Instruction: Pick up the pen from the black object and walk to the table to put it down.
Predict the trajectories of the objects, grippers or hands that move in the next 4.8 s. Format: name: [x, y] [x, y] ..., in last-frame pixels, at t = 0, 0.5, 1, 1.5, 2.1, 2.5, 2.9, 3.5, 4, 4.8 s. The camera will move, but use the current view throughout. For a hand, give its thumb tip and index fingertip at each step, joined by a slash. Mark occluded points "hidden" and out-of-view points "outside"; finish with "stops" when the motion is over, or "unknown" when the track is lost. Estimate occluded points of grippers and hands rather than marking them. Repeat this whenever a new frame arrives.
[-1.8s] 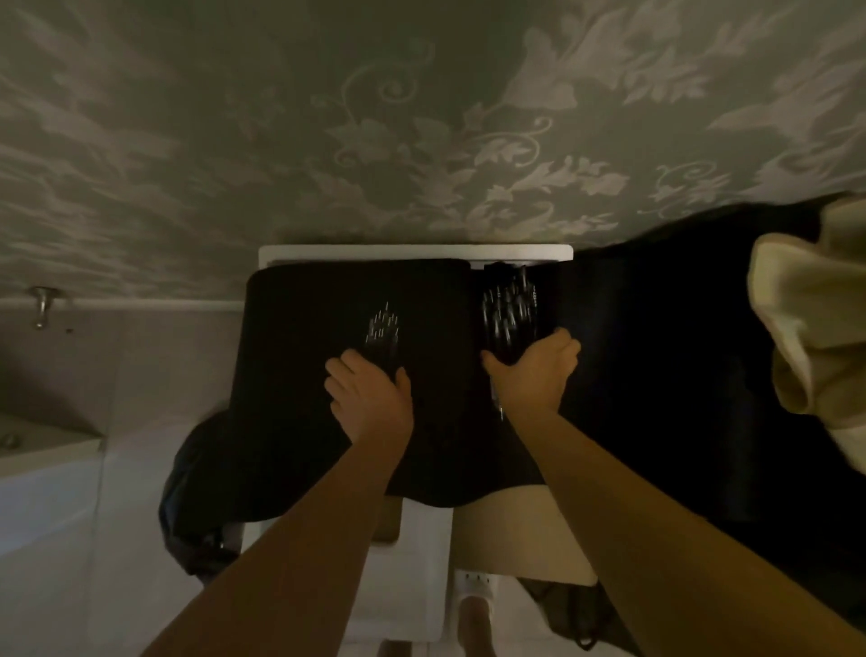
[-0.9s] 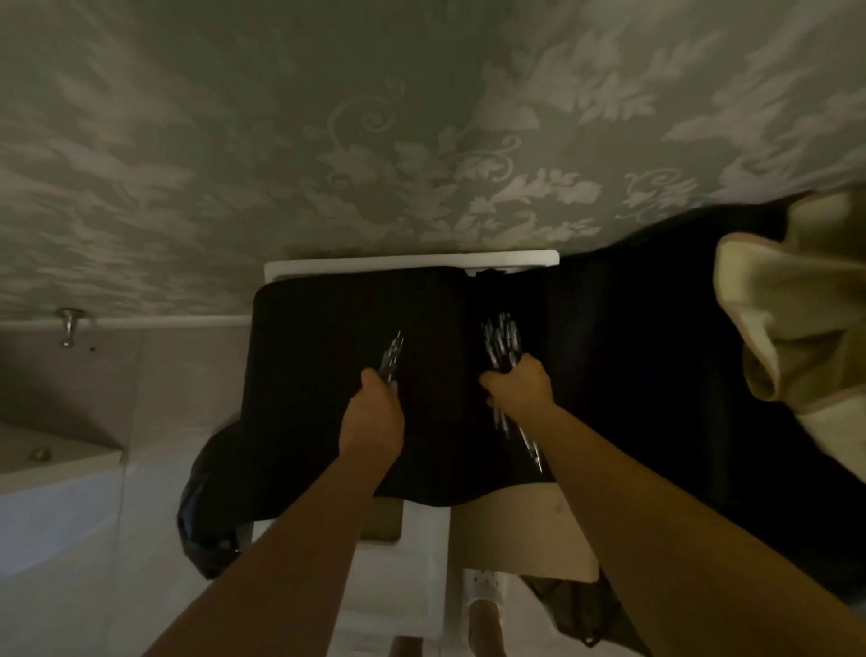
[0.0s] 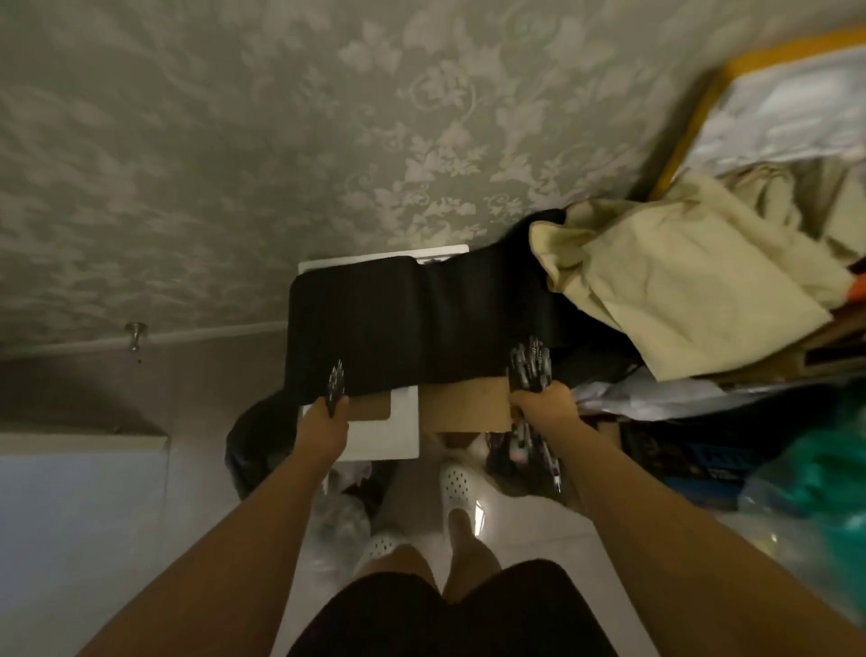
bundle of black gel pens: [536, 404] [547, 603] outside outside outside outside outside outside hidden hidden
bundle of thin ink refills: [334, 389] [369, 448] [555, 607] outside outside outside outside outside outside outside
left hand: [345, 399]/[342, 413] [374, 469]/[365, 465] [562, 641]/[546, 624] outside outside outside outside outside outside outside
right hand: [515, 400]/[525, 400] [518, 577]/[528, 578] outside outside outside outside outside outside outside outside

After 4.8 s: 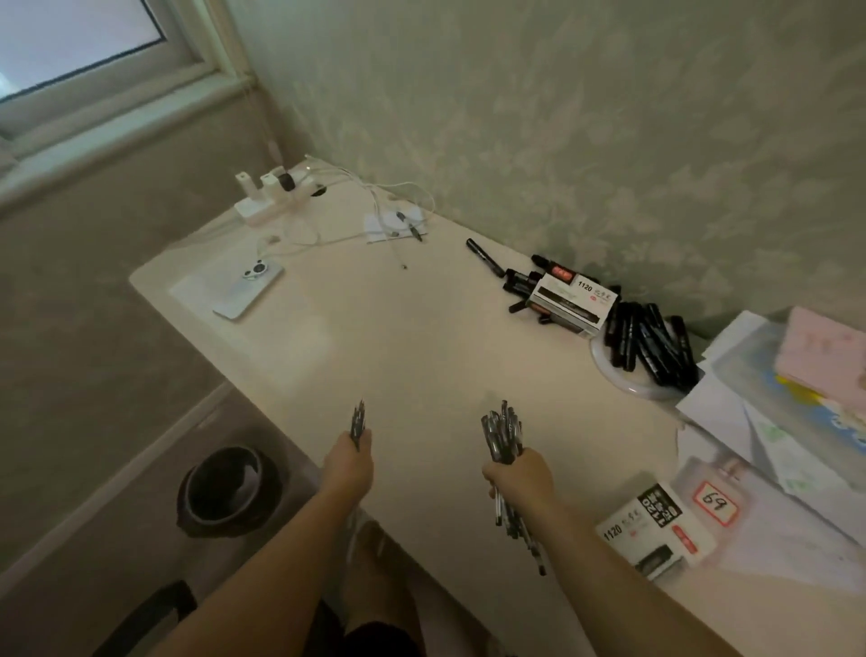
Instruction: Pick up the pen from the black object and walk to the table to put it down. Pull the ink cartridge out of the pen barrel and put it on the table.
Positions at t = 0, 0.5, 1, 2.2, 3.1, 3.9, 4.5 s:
bundle of black gel pens: [510, 471] [472, 377] [487, 380] [481, 402] [487, 408] [496, 420] [496, 420]
bundle of thin ink refills: [357, 427] [390, 330] [425, 336] [410, 358] [407, 363] [382, 368] [382, 368]
clear gel pen with black grip: hidden hidden hidden hidden hidden [477, 362] [458, 365]
left hand: [366, 431]/[363, 449] [391, 342]/[383, 352] [423, 353]/[407, 343] [437, 354]/[427, 329] [433, 351]/[425, 331] [464, 371]/[460, 356] [456, 369]/[462, 369]
right hand: [485, 473]/[493, 468] [464, 391]/[482, 392] [477, 387]/[505, 386] [477, 390]/[522, 393] [477, 389]/[528, 393] [477, 367]/[483, 363] [464, 363]/[462, 368]

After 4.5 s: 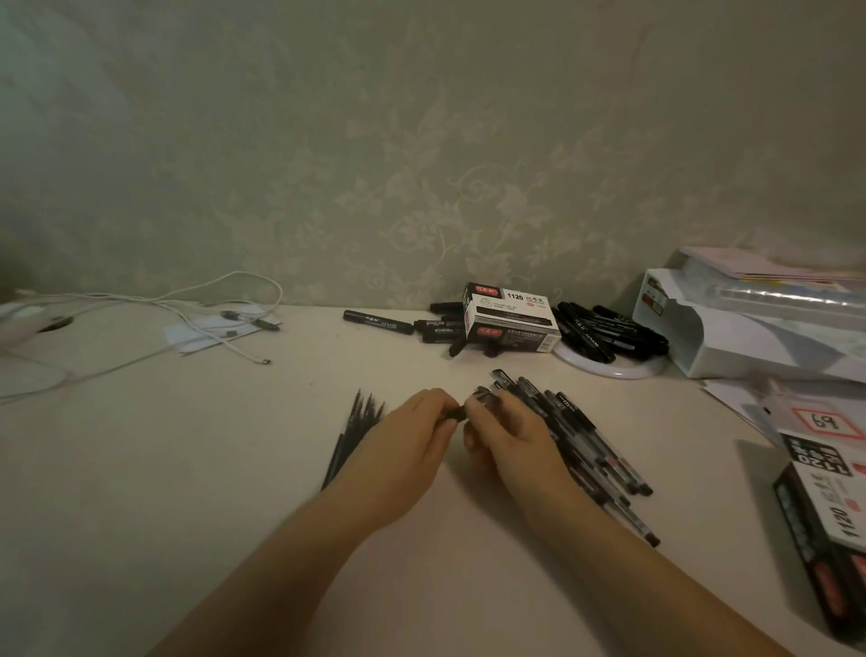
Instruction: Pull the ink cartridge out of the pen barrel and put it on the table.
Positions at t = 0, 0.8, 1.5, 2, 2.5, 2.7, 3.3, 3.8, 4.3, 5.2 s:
clear gel pen with black grip: [453, 413] [433, 398] [435, 410] [450, 418] [449, 417] [437, 420] [449, 413] [441, 411] [446, 405] [391, 411]
thin ink cartridge: hidden hidden hidden hidden hidden hidden hidden [461, 403] [464, 400] [588, 395]
clear pen cap with black clip: [479, 397] [480, 403] [470, 427] stops
small silver pen tip: hidden [451, 388] [457, 407] hidden hidden hidden [475, 408] [481, 403] [473, 415] [460, 436]
left hand: [456, 419]/[461, 418] [449, 393]/[430, 387] [446, 408]/[439, 408] [461, 413]/[462, 418] [455, 415]/[456, 418] [459, 420]/[455, 410] [459, 410]/[466, 408] [451, 404]/[458, 399] [451, 403]/[468, 392] [407, 413]/[391, 426]
right hand: [464, 401]/[460, 418] [486, 408]/[487, 405] [468, 393]/[467, 411] [468, 404]/[463, 419] [462, 397]/[463, 413] [462, 414]/[457, 408] [476, 407]/[471, 395] [490, 404]/[481, 399] [475, 414]/[468, 400] [588, 400]/[584, 398]

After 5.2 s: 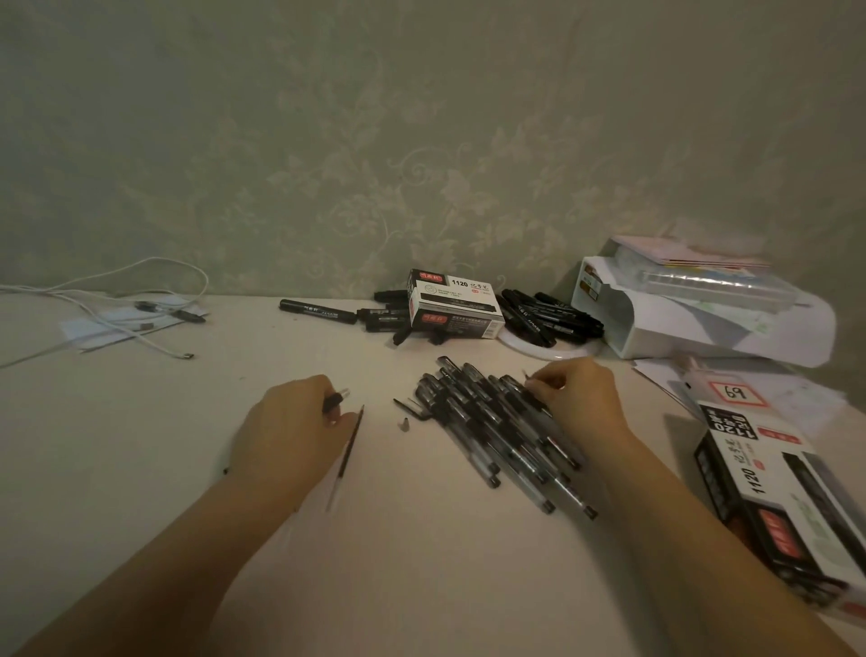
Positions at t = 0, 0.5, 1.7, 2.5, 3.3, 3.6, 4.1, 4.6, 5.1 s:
clear gel pen with black grip: [329, 402] [337, 420] [392, 394] [389, 404] [370, 409] [370, 419] [371, 418] [374, 403] [380, 410]
thin ink cartridge: [530, 378] hidden [460, 366] [455, 366] hidden hidden hidden hidden hidden
small silver pen tip: [403, 424] [403, 424] [403, 424] [403, 424] [419, 382] [415, 388] [408, 400] hidden hidden
left hand: [346, 403]/[328, 418] [357, 426]/[334, 437] [401, 394]/[421, 390] [405, 393]/[420, 391] [392, 394]/[405, 388] [403, 404]/[416, 399] [401, 406]/[413, 401] [399, 400]/[396, 392] [408, 407]/[411, 401]
right hand: [530, 382]/[527, 381] [530, 390]/[528, 391] [491, 348]/[479, 347] [477, 347]/[464, 350] [430, 384]/[423, 376] [414, 399]/[406, 387] [415, 400]/[408, 387] [397, 381]/[405, 407] [411, 394]/[411, 426]

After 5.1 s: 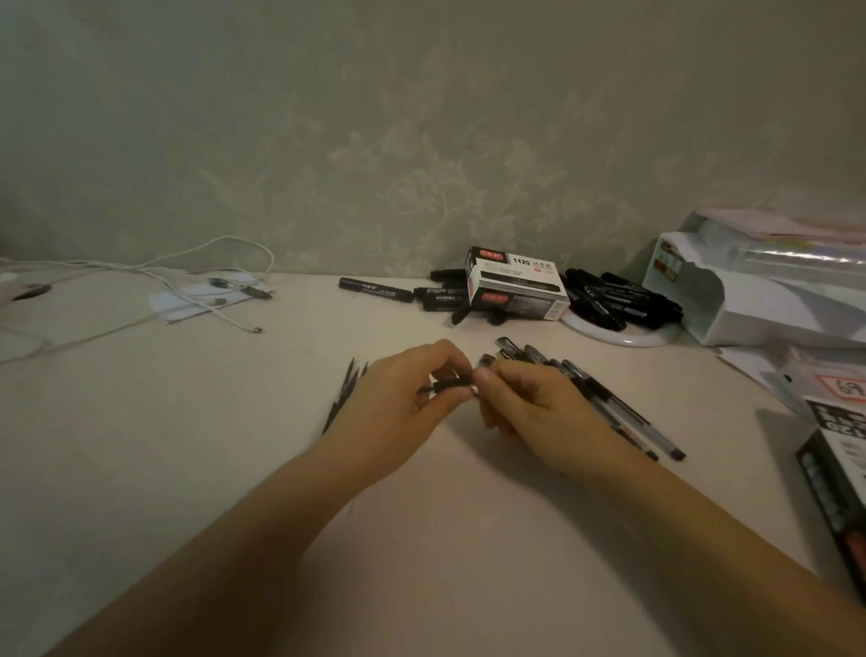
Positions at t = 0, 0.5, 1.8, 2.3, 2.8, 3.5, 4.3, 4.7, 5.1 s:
clear gel pen with black grip: [444, 387] [452, 381] [432, 384] [439, 385] [388, 348] [310, 367] [285, 405] stops
clear gel pen with black grip: hidden hidden hidden hidden hidden hidden [445, 364] [441, 379] [423, 372]
clear pen cap with black clip: hidden hidden [474, 382] [471, 385] [419, 333] [315, 360] stops
clear pen cap with black clip: hidden hidden hidden hidden hidden hidden [461, 347] [468, 354] [474, 361]
left hand: [472, 386]/[475, 380] [471, 386]/[471, 379] [449, 387]/[453, 373] [459, 386]/[458, 383] [401, 343]/[393, 345] [317, 359]/[296, 356] [442, 358]/[456, 376] [469, 377]/[466, 386] [455, 370]/[433, 356]
right hand: [477, 372]/[474, 405] [475, 361]/[491, 408] [474, 385]/[462, 377] [469, 391]/[466, 384] [493, 356]/[499, 323] [494, 394]/[509, 395] [477, 350]/[473, 355] [469, 367]/[465, 382] [484, 362]/[490, 357]

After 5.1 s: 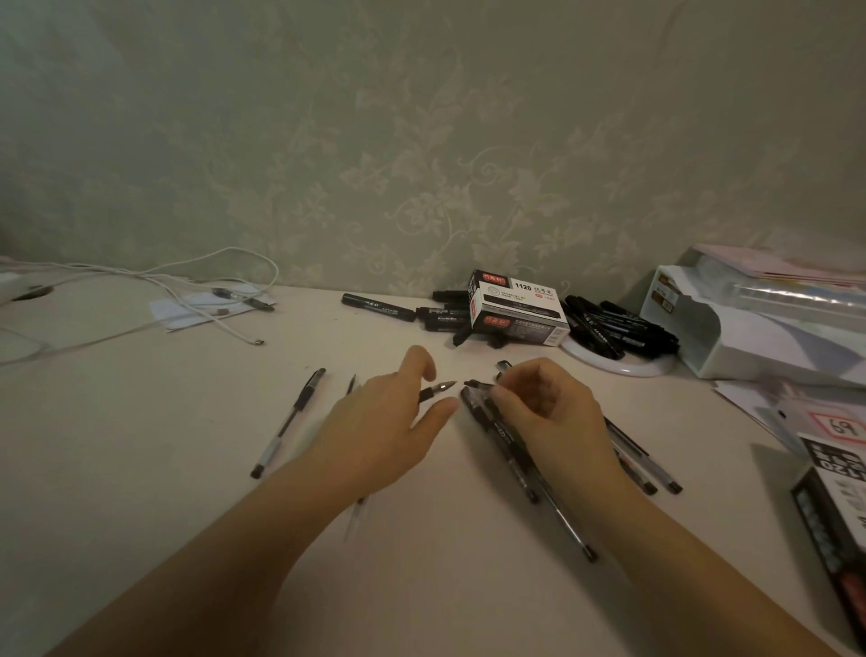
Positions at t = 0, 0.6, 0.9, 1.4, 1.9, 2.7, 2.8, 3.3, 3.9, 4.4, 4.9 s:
clear gel pen with black grip: [428, 394] [436, 406] [450, 410] [448, 406] [446, 408] [456, 421] [457, 424] [459, 423] [447, 416] [438, 409] [439, 409]
clear pen cap with black clip: [479, 386] [464, 425] stops
left hand: [459, 394]/[438, 379] [452, 406]/[446, 403] [470, 412]/[468, 414] [463, 408]/[469, 422] [459, 407]/[459, 427] [459, 414]/[455, 442] [456, 417]/[452, 452] [475, 420]/[466, 412] [461, 407]/[467, 429] [450, 397]/[472, 399] [440, 397]/[470, 391]
right hand: [488, 388]/[494, 383] [469, 403]/[465, 401] [469, 399]/[465, 417] [468, 400]/[463, 413] [468, 401]/[466, 414] [471, 419]/[477, 427] [474, 428]/[479, 432] [470, 423]/[462, 430] [473, 423]/[464, 408] [483, 427]/[461, 410] [466, 437]/[442, 426]

